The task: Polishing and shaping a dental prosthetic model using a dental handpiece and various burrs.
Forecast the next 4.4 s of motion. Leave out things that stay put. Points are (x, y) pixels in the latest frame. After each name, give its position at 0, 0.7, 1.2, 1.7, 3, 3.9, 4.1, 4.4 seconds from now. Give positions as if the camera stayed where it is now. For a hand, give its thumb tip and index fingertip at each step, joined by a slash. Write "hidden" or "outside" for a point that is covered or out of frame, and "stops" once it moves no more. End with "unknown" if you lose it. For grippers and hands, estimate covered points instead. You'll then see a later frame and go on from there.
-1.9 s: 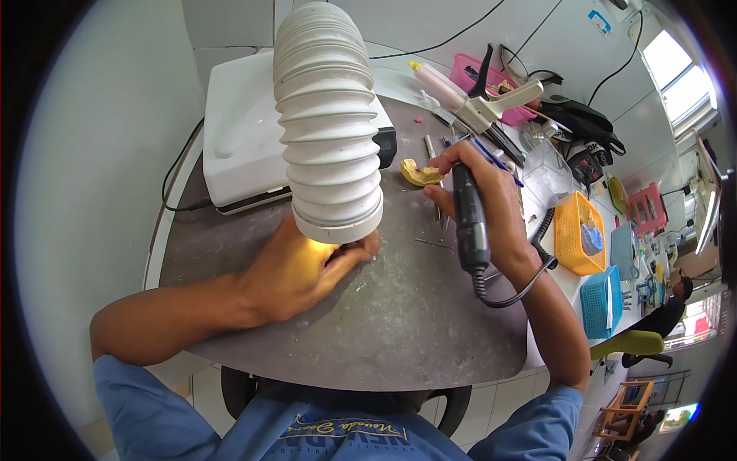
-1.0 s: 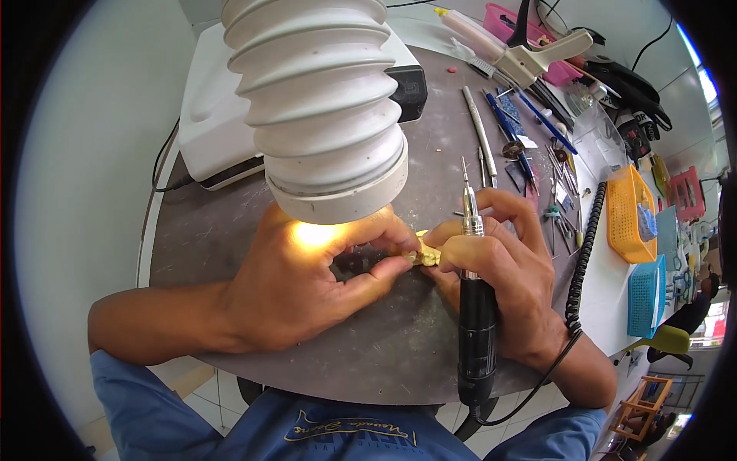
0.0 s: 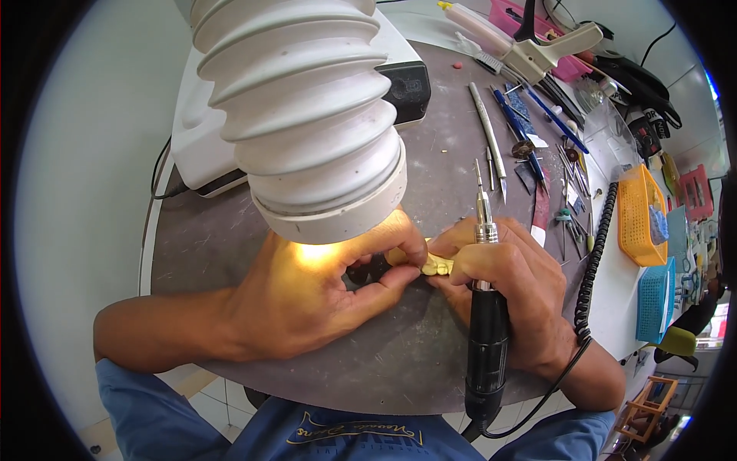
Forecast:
black and silver dental handpiece: (487, 320) (498, 313) (497, 311) (512, 277) (549, 312) (532, 324) stops
yellow dental cast model: (434, 263) (439, 263) (441, 264) (448, 207) (457, 196) stops
small dental crown prosthetic: (421, 263) (423, 262) (422, 263) (416, 255) hidden (388, 245) stops
left hand: (403, 278)/(420, 262) (412, 281)/(424, 250) (411, 289)/(425, 256) (404, 276)/(416, 257) (388, 245)/(391, 219) (390, 259)/(391, 236) (393, 260)/(392, 238) (395, 267)/(392, 239)
right hand: (453, 288)/(449, 262) (448, 284)/(457, 260) (445, 285)/(456, 261) (464, 240)/(485, 216) (442, 278)/(452, 217) (419, 296)/(444, 263) stops

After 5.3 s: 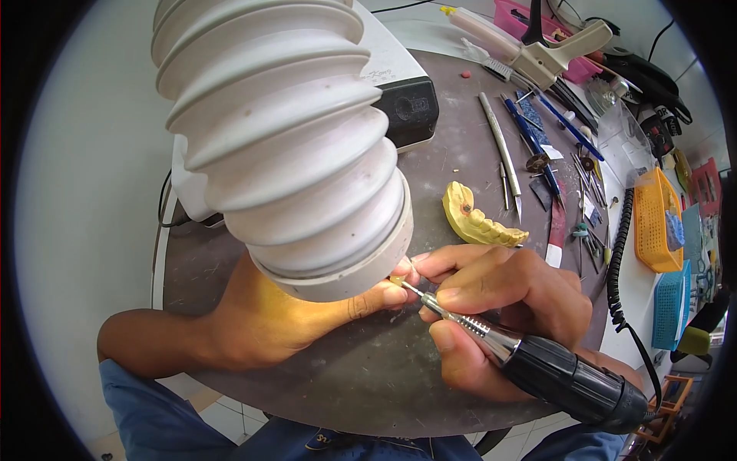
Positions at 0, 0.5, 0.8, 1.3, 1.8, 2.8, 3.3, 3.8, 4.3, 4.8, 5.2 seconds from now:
black and silver dental handpiece: (534, 363) (543, 361) (540, 354) (539, 353) (538, 348) (543, 346) (544, 349) (536, 360) (548, 358) (544, 360) (538, 360)
right hand: (436, 327)/(458, 292) (440, 327)/(462, 291) (442, 325)/(460, 292) (443, 325)/(460, 291) (444, 323)/(459, 293) (443, 324)/(462, 293) (446, 325)/(465, 295) (436, 329)/(459, 297) (449, 334)/(468, 292) (446, 330)/(466, 295) (443, 327)/(462, 293)

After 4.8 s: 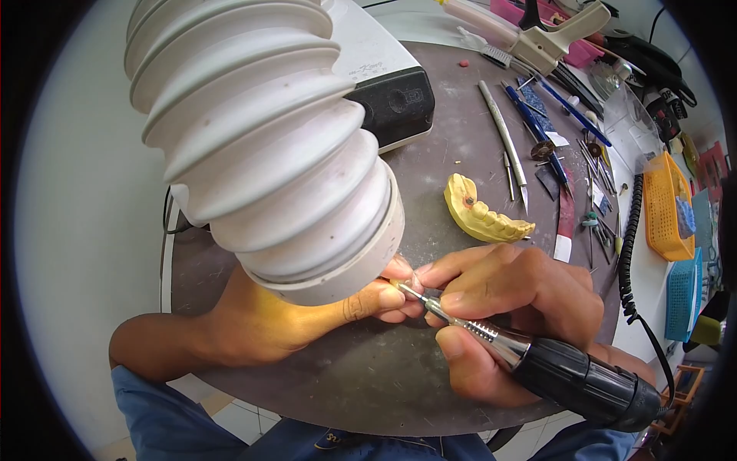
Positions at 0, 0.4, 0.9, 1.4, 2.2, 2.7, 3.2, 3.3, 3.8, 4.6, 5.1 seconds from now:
black and silver dental handpiece: (541, 364) (535, 363) (522, 364) (525, 364) (531, 361) (540, 357) (551, 358) (529, 357) (540, 358) (525, 371) (537, 368)
small dental crown prosthetic: (396, 284) (394, 285) (389, 285) (390, 285) (388, 282) (394, 286) (408, 283) (377, 292) (395, 285) (386, 292) (391, 285)

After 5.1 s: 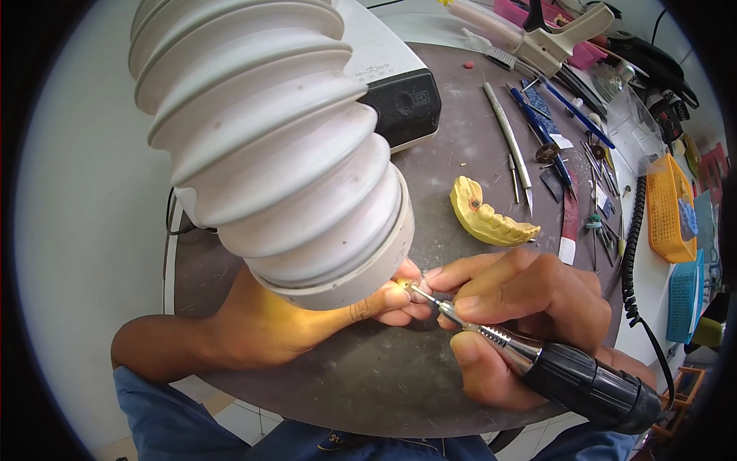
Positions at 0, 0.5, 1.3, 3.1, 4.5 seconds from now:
black and silver dental handpiece: (547, 368) (542, 362) (542, 360) (546, 352) (539, 356)

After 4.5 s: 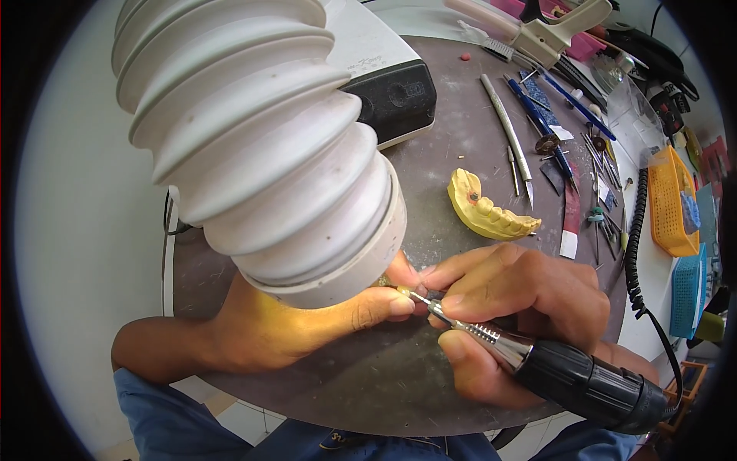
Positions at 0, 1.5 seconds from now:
black and silver dental handpiece: (545, 366) (641, 239)
left hand: (391, 309)/(393, 276) (365, 270)/(355, 258)
right hand: (443, 343)/(464, 306) (626, 275)/(635, 256)

